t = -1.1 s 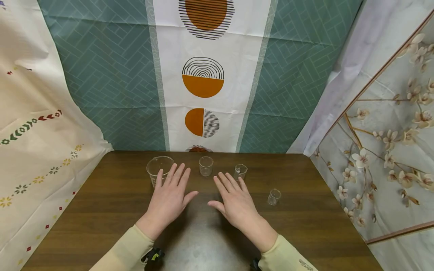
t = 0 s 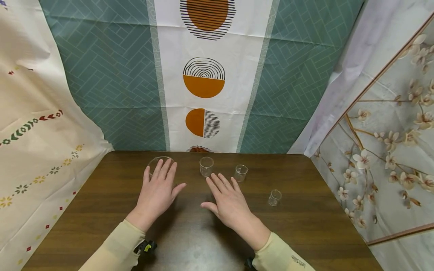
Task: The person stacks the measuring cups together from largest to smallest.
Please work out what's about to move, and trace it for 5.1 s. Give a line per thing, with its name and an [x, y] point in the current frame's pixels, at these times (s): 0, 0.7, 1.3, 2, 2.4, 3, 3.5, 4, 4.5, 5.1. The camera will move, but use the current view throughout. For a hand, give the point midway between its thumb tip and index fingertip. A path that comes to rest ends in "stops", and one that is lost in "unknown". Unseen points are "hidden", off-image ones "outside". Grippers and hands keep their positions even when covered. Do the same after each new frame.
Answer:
large clear measuring cup: [160, 167] [161, 168] [165, 170] [175, 174] [179, 176] [183, 178] [188, 182] [193, 185] [198, 187] [201, 190]
left hand: [178, 174] [173, 175] [176, 178] [186, 183] [189, 185] [193, 188] [197, 191] [202, 195] [207, 197] [210, 201]

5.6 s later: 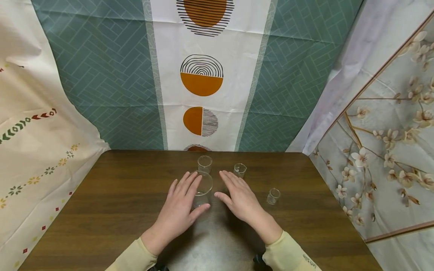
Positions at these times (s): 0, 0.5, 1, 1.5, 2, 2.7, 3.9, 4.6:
left hand: [203, 192] [197, 183] [195, 182] [195, 182] [196, 182] [197, 183] [199, 189] [200, 191]
right hand: [216, 183] [216, 178] [215, 173] [214, 168] [212, 165] unknown

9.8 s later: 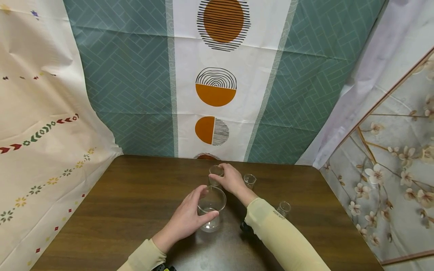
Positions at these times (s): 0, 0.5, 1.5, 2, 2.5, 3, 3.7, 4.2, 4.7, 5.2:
medium clear measuring cup: [216, 175] [218, 176] [223, 178] [226, 179] [230, 181] [234, 181] [236, 179] [234, 179] [231, 183] [228, 187]
right hand: [212, 171] [214, 172] [218, 175] [222, 177] [226, 178] [229, 177] [232, 175] [229, 177] [225, 181] [222, 185]

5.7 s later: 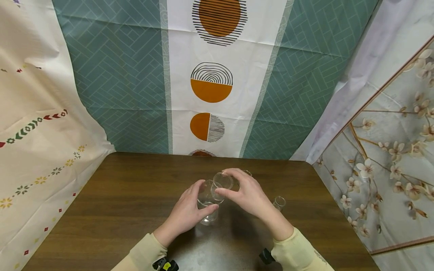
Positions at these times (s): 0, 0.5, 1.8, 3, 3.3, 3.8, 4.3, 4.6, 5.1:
medium clear measuring cup: [222, 185] [219, 188] [216, 193] stops
right hand: [217, 182] [215, 183] [212, 191] [210, 193] stops

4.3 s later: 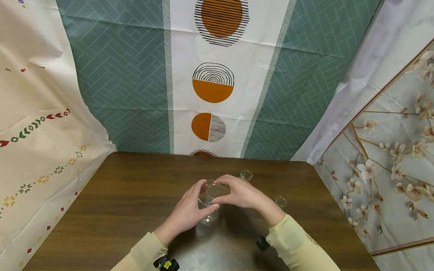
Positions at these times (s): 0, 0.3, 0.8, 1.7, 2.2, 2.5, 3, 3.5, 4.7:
medium clear measuring cup: [216, 194] [216, 194] [215, 194] [212, 196] [212, 196] [211, 197] [211, 198] stops
right hand: [212, 193] [211, 194] [210, 195] [207, 198] [207, 199] stops

